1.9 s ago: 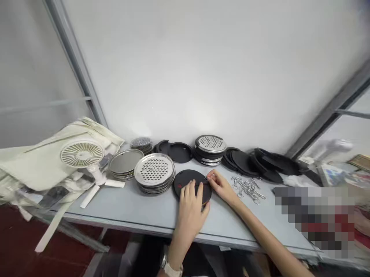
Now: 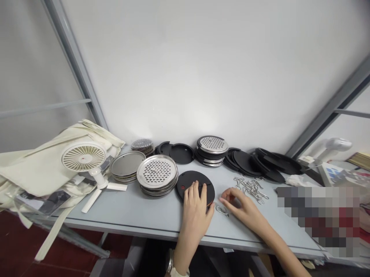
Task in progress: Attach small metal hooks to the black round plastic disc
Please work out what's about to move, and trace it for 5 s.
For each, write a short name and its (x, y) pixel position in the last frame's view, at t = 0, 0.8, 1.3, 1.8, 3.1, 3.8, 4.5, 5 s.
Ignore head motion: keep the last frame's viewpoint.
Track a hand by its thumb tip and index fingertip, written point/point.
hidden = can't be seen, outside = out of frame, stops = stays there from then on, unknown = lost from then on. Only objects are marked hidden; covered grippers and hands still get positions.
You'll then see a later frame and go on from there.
small metal hook with ring: (222, 210) (221, 185) (211, 177) (212, 177) (214, 180) (213, 179) stops
right hand: (221, 198)/(224, 200) (220, 183)/(222, 187) (208, 176)/(210, 180) (209, 177)/(211, 180) (211, 185)/(211, 180) (212, 178)/(215, 180) (213, 177)/(210, 179) (210, 178)/(212, 182)

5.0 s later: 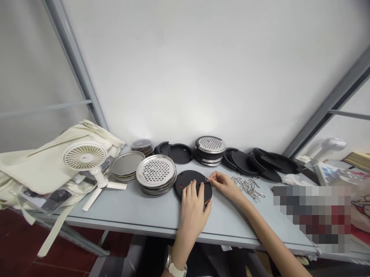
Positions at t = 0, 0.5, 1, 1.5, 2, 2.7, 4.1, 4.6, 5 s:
right hand: (208, 177)/(210, 181) (207, 177)/(207, 178) (208, 182)/(208, 179) (208, 182)/(209, 179) (209, 184)/(209, 179) (210, 188)/(212, 185) (215, 174)/(217, 171) (216, 171)/(214, 174) (210, 178)/(210, 181)

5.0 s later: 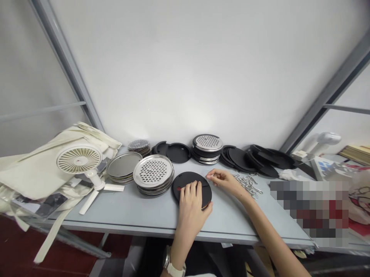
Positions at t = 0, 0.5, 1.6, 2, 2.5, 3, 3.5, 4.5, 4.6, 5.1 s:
right hand: (207, 176)/(208, 179) (206, 179)/(208, 181) (208, 186)/(210, 181) (208, 187)/(210, 181) (208, 187)/(210, 181) (210, 184)/(207, 182) (209, 183)/(207, 182) (205, 180)/(203, 180) (206, 181)/(204, 181) (207, 184)/(208, 182)

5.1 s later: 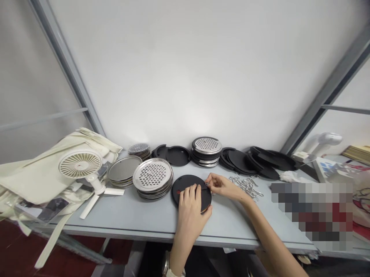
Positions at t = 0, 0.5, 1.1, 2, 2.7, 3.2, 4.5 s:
small metal hook with ring: (207, 183) (208, 184) (208, 184) (208, 183) (207, 183) (207, 183) (213, 192)

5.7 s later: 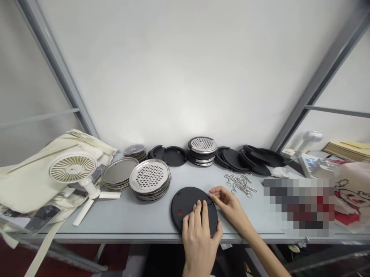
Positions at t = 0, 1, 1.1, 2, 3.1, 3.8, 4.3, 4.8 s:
small metal hook with ring: (210, 194) (210, 196) (211, 197) (207, 201) (207, 201) (206, 201) (207, 202) (213, 204)
left hand: (213, 220)/(206, 202) (208, 232)/(213, 220) (208, 233)/(212, 221) (205, 236)/(207, 224) (202, 238)/(205, 225) stops
right hand: (210, 194)/(209, 193) (210, 194)/(210, 199) (210, 195)/(211, 200) (210, 207)/(208, 203) (208, 204)/(205, 201) (206, 205)/(203, 200) (207, 206)/(204, 202) (207, 203)/(206, 204)

